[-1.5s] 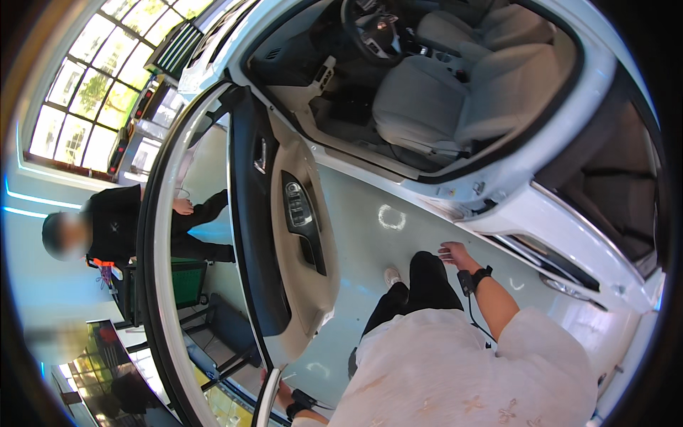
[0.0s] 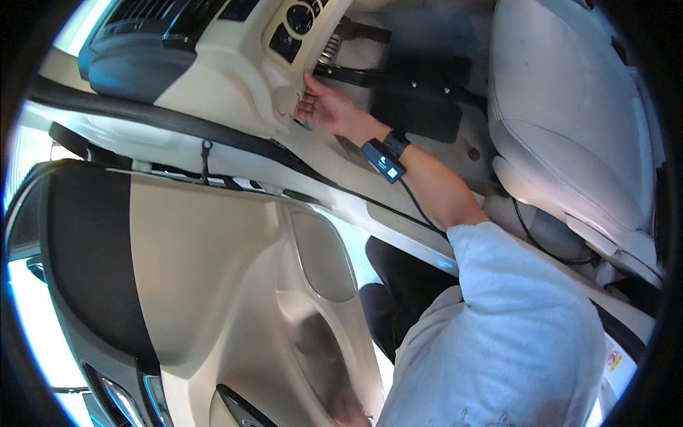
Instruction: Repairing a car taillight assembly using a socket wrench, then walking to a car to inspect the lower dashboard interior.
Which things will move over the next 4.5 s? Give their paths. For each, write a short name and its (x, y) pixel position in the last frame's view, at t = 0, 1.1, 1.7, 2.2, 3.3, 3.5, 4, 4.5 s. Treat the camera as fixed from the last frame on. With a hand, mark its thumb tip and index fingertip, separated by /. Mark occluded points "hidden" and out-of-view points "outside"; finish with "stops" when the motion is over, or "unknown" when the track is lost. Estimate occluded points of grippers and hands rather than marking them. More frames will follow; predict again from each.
small silver wrench: (368, 417) (358, 393) (359, 394) hidden (350, 395) (354, 393) (354, 426) outside
left hand: (346, 394)/(344, 388) (344, 371)/(341, 360) (339, 370)/(339, 361) (337, 364)/(335, 360) (323, 368)/(308, 363) (322, 367)/(317, 361) (339, 356)/(336, 353) outside
right hand: (310, 63)/(292, 77) (292, 80)/(292, 95) (305, 82)/(306, 92) (329, 131)/(323, 138) (358, 215)/(354, 202) (363, 215)/(360, 206) (434, 258)/(430, 249) (533, 310)/(534, 309)

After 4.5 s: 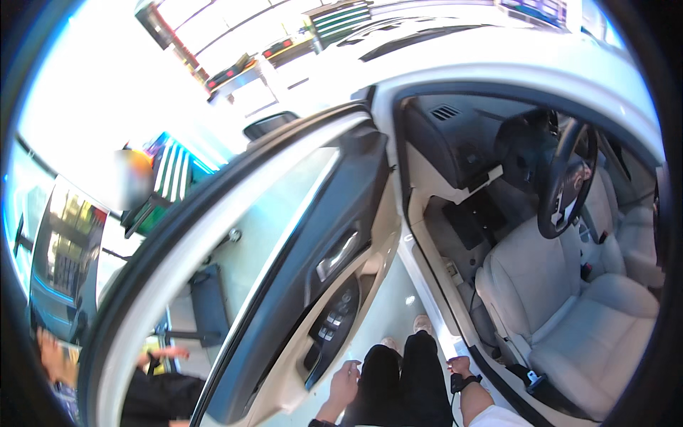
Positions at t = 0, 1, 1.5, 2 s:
small silver wrench: (355, 363) hidden hidden (301, 386)
left hand: (355, 362)/(360, 361) outside/(173, 423) outside/(203, 420) (304, 386)/(310, 379)
right hand: (446, 359)/(446, 360) (487, 390)/(487, 388) (432, 426)/(431, 426) (449, 317)/(446, 318)

